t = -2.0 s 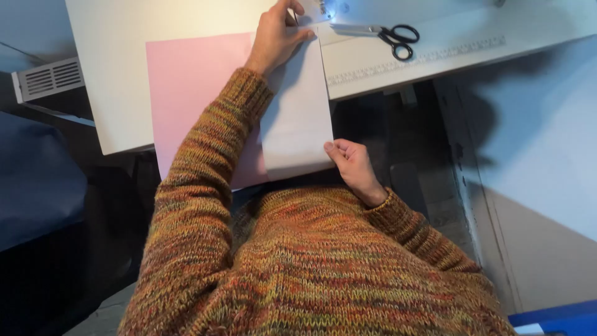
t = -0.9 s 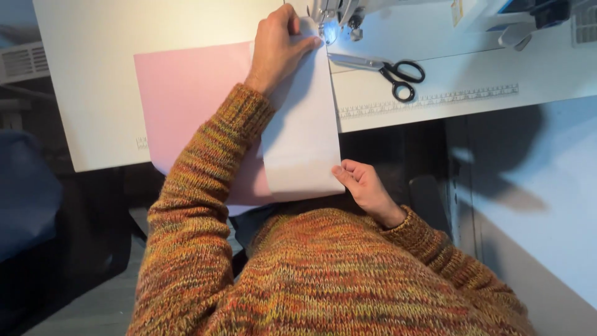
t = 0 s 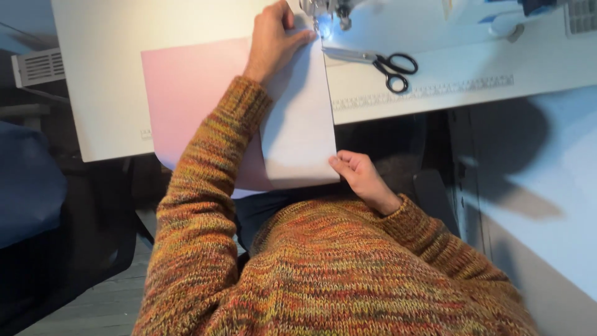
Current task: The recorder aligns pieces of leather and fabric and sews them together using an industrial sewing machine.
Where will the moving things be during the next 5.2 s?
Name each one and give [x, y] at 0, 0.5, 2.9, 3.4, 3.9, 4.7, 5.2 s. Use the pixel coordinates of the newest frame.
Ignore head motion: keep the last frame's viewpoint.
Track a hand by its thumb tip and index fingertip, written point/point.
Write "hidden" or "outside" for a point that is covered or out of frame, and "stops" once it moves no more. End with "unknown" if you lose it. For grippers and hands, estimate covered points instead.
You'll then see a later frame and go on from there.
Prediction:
white and black leather strip: [298, 117] [297, 116] [306, 118] [304, 121] [312, 125] [312, 127] [306, 110]
right hand: [332, 160]/[325, 168] [331, 162]/[330, 172] [338, 194]/[339, 187] [338, 161]/[337, 153] [364, 205]/[360, 170] [402, 201]/[381, 187] [342, 154]/[341, 124]

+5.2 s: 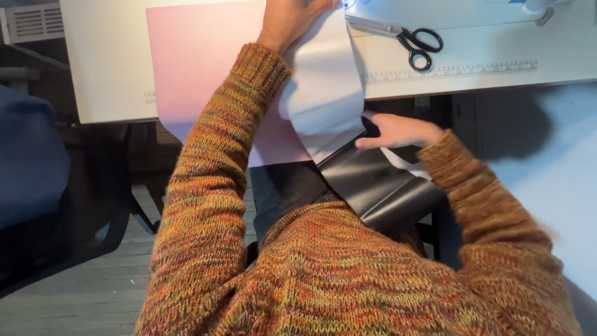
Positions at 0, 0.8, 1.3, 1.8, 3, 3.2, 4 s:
pink fabric panel: [205, 83] [203, 90] [199, 88] [202, 100] [202, 86] stops
white and black leather strip: [325, 93] [317, 120] [315, 119] [315, 124] [312, 109] stops
right hand: [359, 142]/[359, 111] [334, 192]/[326, 188] [341, 145]/[333, 149] [342, 157]/[336, 162] [338, 161]/[333, 166] [338, 160]/[331, 163] [339, 157]/[337, 165]

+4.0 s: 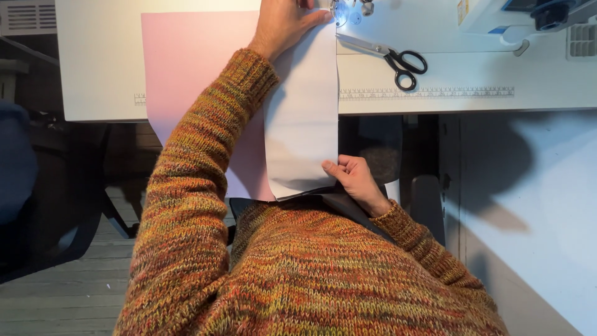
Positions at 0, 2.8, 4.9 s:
pink fabric panel: [194, 84] [208, 96] [208, 96]
left hand: [329, 16]/[309, 14] [309, 76]/[290, 34] outside

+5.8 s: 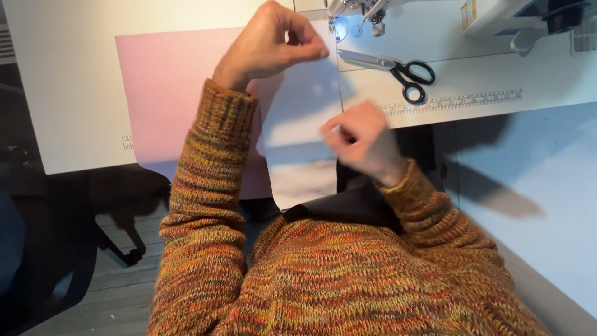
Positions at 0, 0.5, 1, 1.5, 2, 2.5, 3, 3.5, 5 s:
black-handled scissors: [396, 67] [402, 73] [424, 103] [391, 163] [370, 192] [363, 194] [383, 189] [342, 180] [454, 106]
thin white thread: [327, 56] [315, 102] [343, 123] [331, 182] [320, 181] [317, 185] [300, 176] [304, 182] hidden
left hand: [321, 50]/[315, 51] [314, 111]/[305, 104] [343, 131]/[335, 134] [330, 187]/[323, 186] [315, 187]/[309, 185] [314, 190]/[307, 190] [296, 184]/[291, 183] [304, 187]/[299, 186] [278, 203]/[267, 194]
right hand: [327, 133]/[330, 132] [417, 98]/[424, 81] [418, 130]/[435, 122] [394, 182]/[397, 184] [383, 211]/[390, 204] [378, 211]/[393, 205] [399, 207]/[400, 205] [360, 196]/[364, 192] [331, 122]/[314, 117]

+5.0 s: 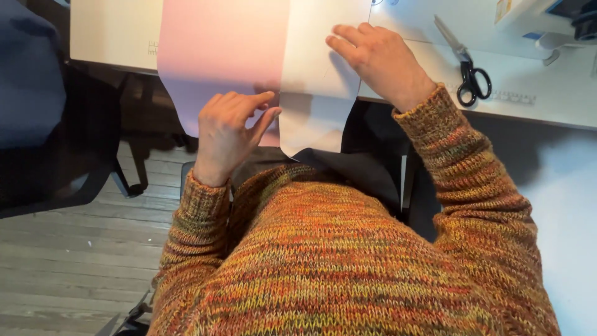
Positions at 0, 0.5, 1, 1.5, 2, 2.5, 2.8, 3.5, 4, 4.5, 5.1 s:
thin white thread: hidden hidden hidden hidden [345, 55] [351, 41] [354, 38] [376, 28] [392, 21] [386, 18] [386, 18]
left hand: [278, 110]/[269, 98] [301, 117]/[294, 108] [310, 125]/[305, 116] [308, 127]/[304, 117] [327, 66]/[324, 59] [347, 50]/[348, 42] [349, 43]/[346, 43] [359, 13]/[353, 13] [364, 11]/[353, 11] [362, 5]/[351, 4] [363, 13]/[352, 10]
right hand: [347, 51]/[332, 40] [363, 55]/[357, 47] [342, 66]/[338, 61] [343, 67]/[343, 64] [349, 48]/[346, 53] [350, 51]/[341, 57] [381, 39]/[375, 34] [392, 34]/[397, 28] [397, 29]/[404, 17] [404, 32]/[420, 10] [394, 27]/[411, 2]

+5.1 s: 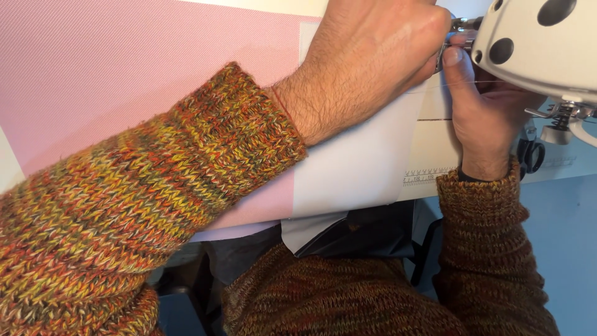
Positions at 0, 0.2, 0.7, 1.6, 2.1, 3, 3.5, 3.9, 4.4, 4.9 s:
left hand: [430, 50]/[409, 38] [432, 50]/[413, 38] [425, 50]/[411, 38] [423, 51]/[413, 39] [431, 52]/[416, 40] [428, 47]/[414, 37] [422, 50]/[411, 40] [427, 50]/[410, 36] [420, 43]/[409, 31] [425, 43]/[409, 36]
right hand: [451, 53]/[490, 23] [451, 54]/[482, 33] [450, 52]/[473, 32] [448, 55]/[466, 38] [445, 53]/[464, 36] [444, 51]/[463, 36] [440, 55]/[463, 36] [438, 55]/[461, 34] [439, 57]/[463, 35] [437, 57]/[458, 38]

